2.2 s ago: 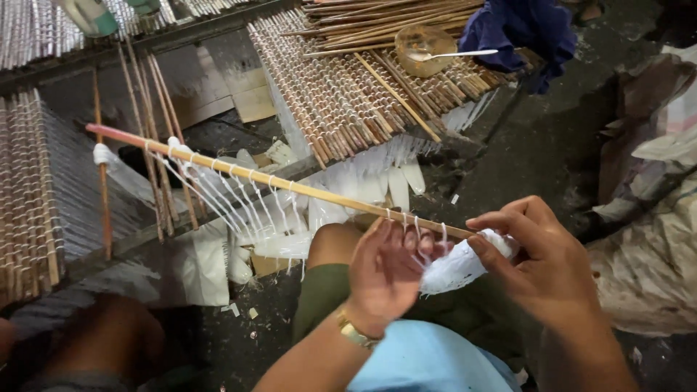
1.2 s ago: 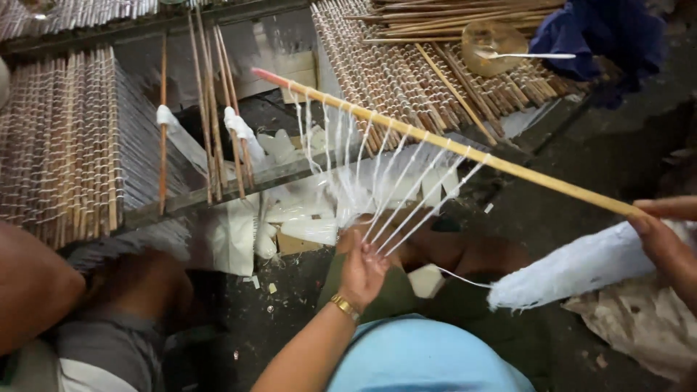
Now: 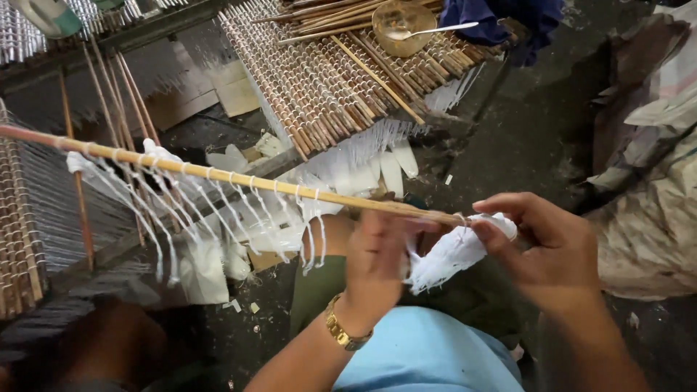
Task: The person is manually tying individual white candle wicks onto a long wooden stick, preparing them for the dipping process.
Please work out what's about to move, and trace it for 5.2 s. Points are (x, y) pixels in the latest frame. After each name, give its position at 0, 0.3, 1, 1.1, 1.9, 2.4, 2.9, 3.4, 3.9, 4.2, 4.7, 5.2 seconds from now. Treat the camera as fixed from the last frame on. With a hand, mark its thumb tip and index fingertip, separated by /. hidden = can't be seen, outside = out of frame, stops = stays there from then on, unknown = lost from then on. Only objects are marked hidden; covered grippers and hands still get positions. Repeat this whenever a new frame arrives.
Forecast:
red-tipped wooden stick: (234, 177) (233, 168) (236, 172) (234, 171) (226, 183) (238, 177) (214, 163) (283, 127) (262, 138) (235, 147) (234, 141) (221, 140)
bundle of white wicks: (457, 253) (459, 242) (463, 243) (456, 246) (444, 249) (445, 249) (436, 243) (468, 226) (465, 207) (450, 225) stops
left hand: (402, 223)/(425, 221) (449, 250)/(453, 230) (450, 246)/(446, 231) (428, 233)/(436, 229) (411, 226)/(408, 236) (362, 216)/(375, 206) (334, 200)/(360, 208) (329, 221)/(343, 243) (429, 235)/(432, 228) (430, 205)/(433, 205) (413, 210)/(419, 202) (433, 217)/(430, 208)
right hand: (479, 220)/(480, 211) (472, 221)/(472, 210) (472, 222)/(465, 209) (473, 222)/(465, 212) (466, 225)/(463, 222) (482, 222)/(465, 217) (455, 222)/(456, 220) (512, 183)/(512, 175) (519, 173)/(496, 167) (475, 202)/(474, 190) (475, 197)/(462, 190) (475, 201)/(459, 189)

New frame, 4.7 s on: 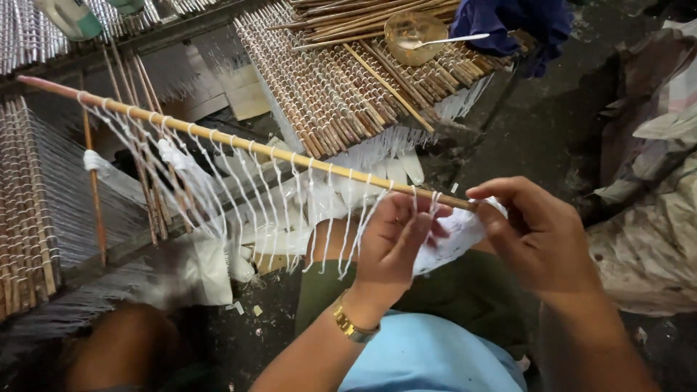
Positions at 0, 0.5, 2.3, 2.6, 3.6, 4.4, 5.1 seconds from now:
red-tipped wooden stick: (251, 146) (237, 145) (220, 202) (224, 202) (212, 188) (198, 163) outside
bundle of white wicks: (457, 233) (456, 236) hidden (478, 290) stops
left hand: (424, 217)/(429, 210) (443, 224)/(440, 215) (332, 209)/(348, 199) (352, 219)/(368, 207) (388, 224)/(401, 219) (358, 208)/(374, 231) (353, 247)/(359, 251)
right hand: (484, 206)/(472, 199) (485, 209)/(469, 197) (676, 236)/(681, 222) (442, 283)/(431, 271) (442, 217)/(448, 213) (451, 223)/(429, 204) outside

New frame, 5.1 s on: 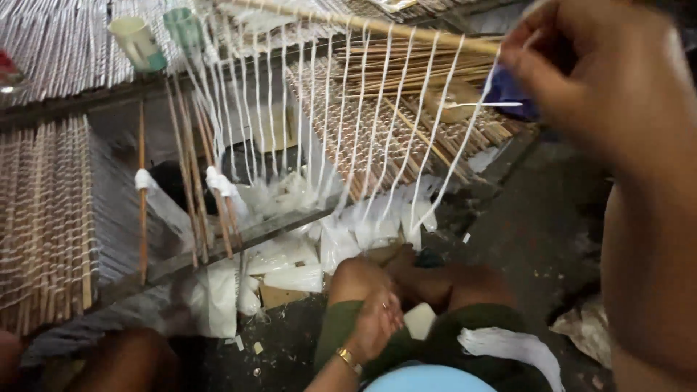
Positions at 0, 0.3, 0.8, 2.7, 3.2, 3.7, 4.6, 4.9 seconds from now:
red-tipped wooden stick: (359, 23) (322, 70) (284, 118) (319, 155) stops
bundle of white wicks: (514, 348) (514, 348) (514, 348) (514, 348) (514, 348) (514, 348) (497, 354) (493, 344)
right hand: (509, 58)/(513, 50) (433, 16)/(460, 30) (321, 187)/(309, 177) (398, 72)/(390, 69) unknown

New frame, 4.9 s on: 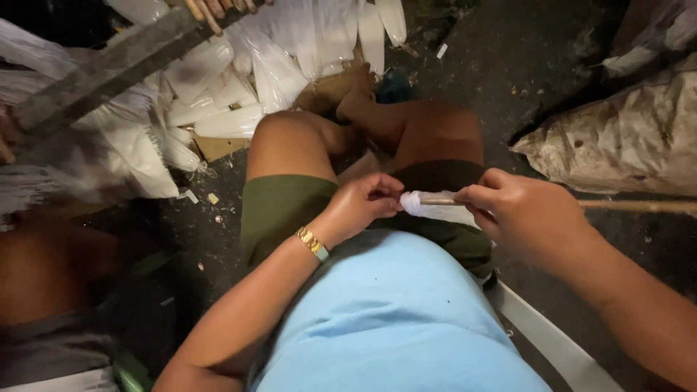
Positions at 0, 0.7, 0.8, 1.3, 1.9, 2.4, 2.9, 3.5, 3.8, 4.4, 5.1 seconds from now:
plain brown wooden stick: (594, 205) (587, 219) (582, 228) (582, 208) (574, 202) (534, 212) (344, 153) (293, 155) (302, 147) (252, 144) (262, 146)
bundle of white wicks: (438, 208) (383, 188) (363, 188) (354, 177) (361, 172) (354, 199) (395, 183) (396, 192) (381, 189) (373, 193) (377, 197)
left hand: (398, 204)/(402, 190) (355, 182)/(345, 156) (338, 177)/(321, 147) (329, 169)/(315, 150) (317, 177)/(300, 128) (311, 183)/(339, 160) (97, 153)/(59, 119) (368, 196)/(378, 186) (305, 178)/(333, 177) (335, 182)/(335, 152) (335, 187)/(343, 177)
right hand: (477, 213)/(461, 203) (449, 189)/(429, 174) (440, 187)/(419, 174) (442, 174)/(433, 156) (438, 186)/(422, 159) (420, 188)/(413, 158) (470, 162)/(451, 146) (446, 182)/(420, 159) (409, 173)/(418, 164) (405, 171)/(398, 154) (398, 177)/(411, 167)

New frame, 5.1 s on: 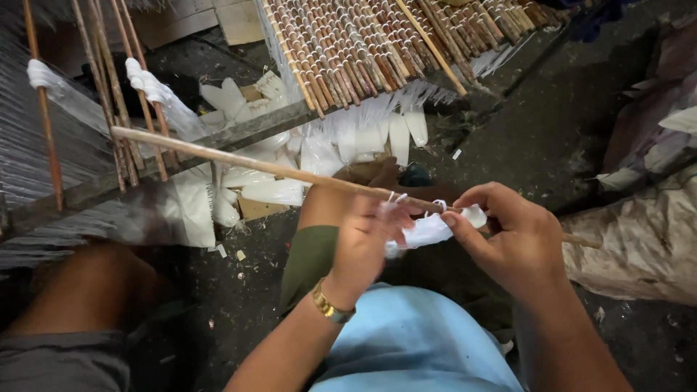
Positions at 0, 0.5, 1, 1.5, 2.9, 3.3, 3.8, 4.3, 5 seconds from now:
plain brown wooden stick: (354, 187) (374, 188) (353, 164) (411, 168) (371, 165) (290, 144) (282, 138) (294, 145) (282, 132)
bundle of white wicks: (433, 228) (430, 222) (429, 219) (482, 214) (482, 213) (473, 225) (495, 218) (471, 222) (474, 217)
left hand: (400, 221)/(405, 216) (372, 206)/(383, 204) (340, 173)/(355, 194) (287, 155)/(296, 165) (456, 195)/(474, 185) (475, 228)/(475, 209) (467, 227)/(475, 219) (457, 224)/(468, 217) (442, 213)/(454, 210)
right hand: (448, 217)/(457, 211) (464, 215)/(450, 200) (453, 207)/(440, 185) (512, 191)/(510, 186) (507, 215)/(505, 189) (514, 211)/(497, 196) (484, 216)/(490, 208) (489, 206)/(483, 208) (484, 211)/(492, 205)

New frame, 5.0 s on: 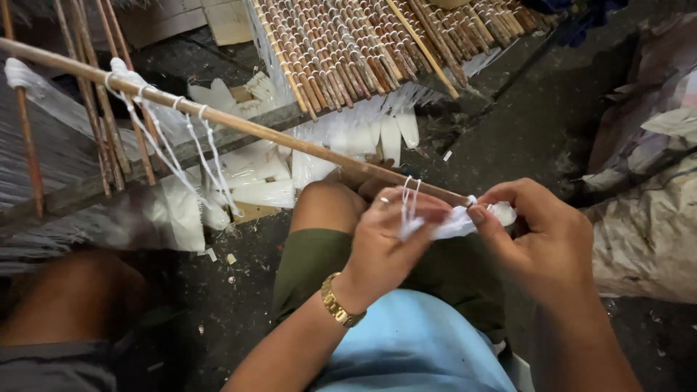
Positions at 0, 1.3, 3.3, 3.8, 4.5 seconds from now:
plain brown wooden stick: (272, 135) (295, 151) (388, 137) (261, 144) (268, 118)
bundle of white wicks: (466, 220) (456, 221) (514, 201) (479, 239) (463, 232)
left hand: (434, 217)/(447, 214) (384, 196)/(387, 194) (457, 204)/(468, 191) (485, 245)/(489, 224) (460, 236)/(435, 223)
right hand: (476, 214)/(484, 208) (489, 209)/(494, 206) (559, 196)/(551, 181) (522, 222)/(504, 210) (510, 212)/(490, 212)

